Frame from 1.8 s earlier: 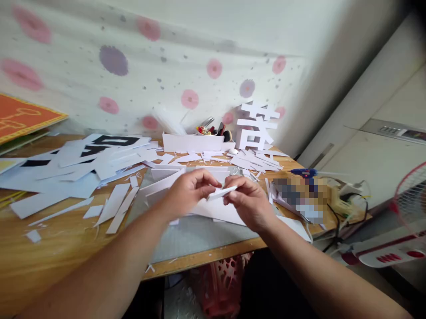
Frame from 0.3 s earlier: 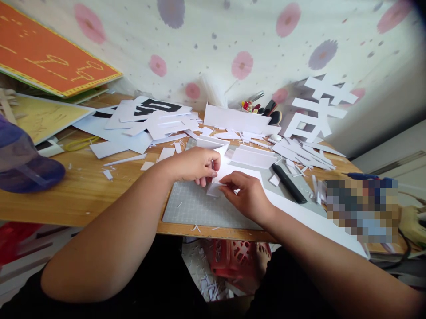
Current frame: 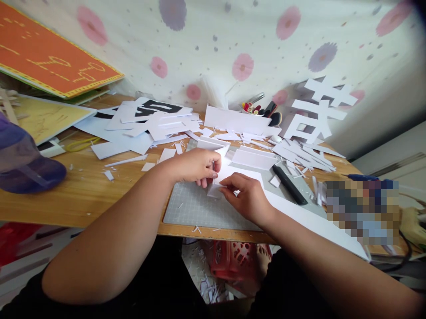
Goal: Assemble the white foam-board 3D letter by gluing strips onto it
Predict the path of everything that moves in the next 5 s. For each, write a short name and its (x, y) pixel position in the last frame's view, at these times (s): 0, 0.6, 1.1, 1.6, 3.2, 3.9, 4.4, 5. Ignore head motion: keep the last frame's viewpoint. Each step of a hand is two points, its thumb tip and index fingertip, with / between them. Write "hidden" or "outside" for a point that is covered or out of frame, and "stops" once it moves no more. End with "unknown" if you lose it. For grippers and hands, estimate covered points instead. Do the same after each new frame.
long white foam-board strip: (301, 217) (301, 217) (301, 217) (301, 217) (301, 217) (301, 217) (279, 201) (286, 186)
short narrow white foam strip: (218, 183) (218, 184) (217, 184) (217, 184) (200, 132) (197, 132) (197, 132) hidden
left hand: (216, 175)/(216, 175) (217, 175)/(217, 174) (216, 175)/(216, 175) (216, 176)/(216, 175) (201, 130)/(196, 128) (198, 131)/(194, 135) (198, 134)/(194, 137) (251, 158)/(250, 158)
right hand: (223, 188)/(221, 190) (222, 189)/(222, 192) (221, 188)/(220, 191) (222, 188)/(222, 192) (340, 270)/(324, 264) (344, 280)/(327, 272) (297, 222)/(286, 208) (278, 204)/(267, 177)

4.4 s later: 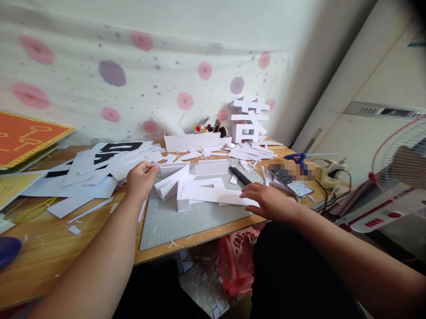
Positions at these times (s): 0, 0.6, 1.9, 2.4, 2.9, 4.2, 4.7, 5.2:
long white foam-board strip: (226, 197) (229, 185) hidden hidden hidden (199, 157) stops
small white foam-board rectangle: hidden hidden hidden hidden (243, 162) (192, 190) (190, 194) (190, 195)
left hand: (158, 166)/(156, 169) (201, 173)/(202, 172) unknown
right hand: (247, 207)/(240, 199) (236, 199)/(222, 182) (236, 180)/(228, 178) (233, 181)/(228, 182) (244, 168)/(246, 166) (194, 191)/(190, 194) (191, 196)/(186, 200) (191, 197)/(186, 201)

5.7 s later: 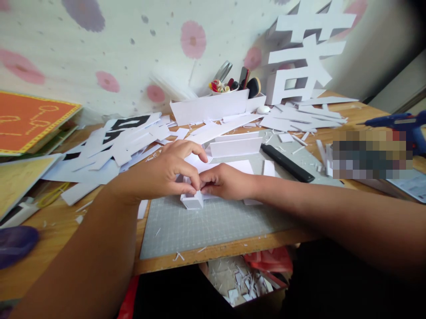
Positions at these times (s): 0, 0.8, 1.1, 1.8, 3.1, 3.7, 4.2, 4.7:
small white foam-board rectangle: (199, 192) (216, 170) (237, 170) (283, 161) (274, 150) (288, 157) (294, 164) (302, 168)
black utility knife: (287, 163) (287, 163) (292, 155) (304, 140) (296, 168) (297, 170) (295, 166) (293, 161)
left hand: (197, 187)/(196, 194) (198, 149)/(199, 153) (239, 171)/(230, 176) (301, 164)/(278, 174) (291, 153)/(273, 167) (309, 161)/(278, 175) (311, 167)/(284, 183) (335, 184)/(298, 196)
right hand: (201, 192)/(196, 198) (219, 173)/(216, 172) (246, 173)/(243, 164) (306, 155)/(296, 142) (294, 173)/(297, 172) (296, 171)/(298, 172) (296, 169)/(295, 168) (293, 160)/(293, 161)

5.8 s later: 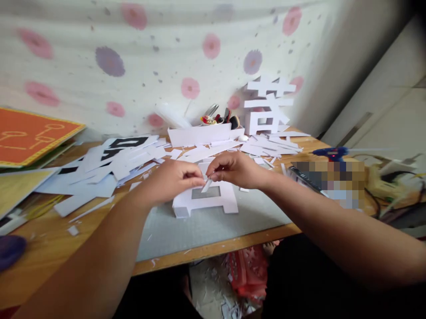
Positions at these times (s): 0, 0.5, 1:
small white foam-board rectangle: (206, 185) (188, 198) (188, 202)
left hand: (205, 182)/(200, 186) (183, 188)/(181, 189) (187, 196)/(187, 202)
right hand: (209, 180)/(208, 181) (196, 196)/(186, 197) (189, 203)/(184, 199)

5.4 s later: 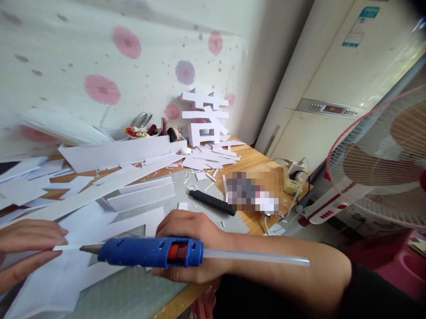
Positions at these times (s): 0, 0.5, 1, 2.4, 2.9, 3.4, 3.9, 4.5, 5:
small white foam-board rectangle: hidden hidden (90, 253) (87, 265) (95, 262) (88, 272) (84, 275) (59, 264) (62, 254)
blue hot glue gun: (150, 252) (146, 254) (154, 246) (135, 256) (140, 252) (123, 271) (117, 277) (124, 274) (121, 281)
right hand: (149, 287)/(158, 255) (146, 289)/(158, 256) (149, 270)/(171, 256) (137, 276)/(161, 263) (140, 276)/(165, 258) (138, 270)/(163, 266) (134, 277)/(162, 271) (142, 270)/(168, 266) (143, 270)/(168, 268)

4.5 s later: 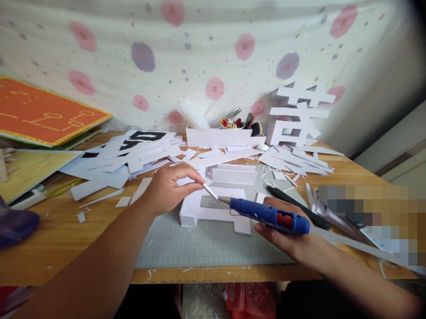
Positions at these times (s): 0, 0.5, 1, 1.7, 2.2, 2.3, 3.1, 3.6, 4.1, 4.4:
small white foam-board rectangle: (210, 191) (211, 187) (211, 186) (210, 186) (212, 183) (212, 183) (203, 180) (199, 175) (208, 188) (206, 199)
blue hot glue gun: (269, 215) (284, 218) (287, 219) (284, 219) (290, 219) (290, 220) outside (407, 183) (390, 195) (390, 195)
left hand: (204, 184)/(203, 185) (204, 180)/(199, 180) (202, 180)/(199, 179) (203, 179)/(200, 178) (203, 179)/(200, 177) (203, 179)/(199, 178) (197, 175)/(194, 174) (198, 168)/(198, 173) (199, 176)/(200, 179) (201, 185)/(203, 187)
right hand: (254, 223)/(272, 232) (262, 222)/(279, 232) (263, 223)/(281, 235) (263, 223)/(279, 234) (266, 223)/(285, 234) (267, 223)/(285, 234) (384, 190)/(377, 185) (380, 184)/(382, 188) (412, 214)/(417, 219) (279, 204)/(271, 203)

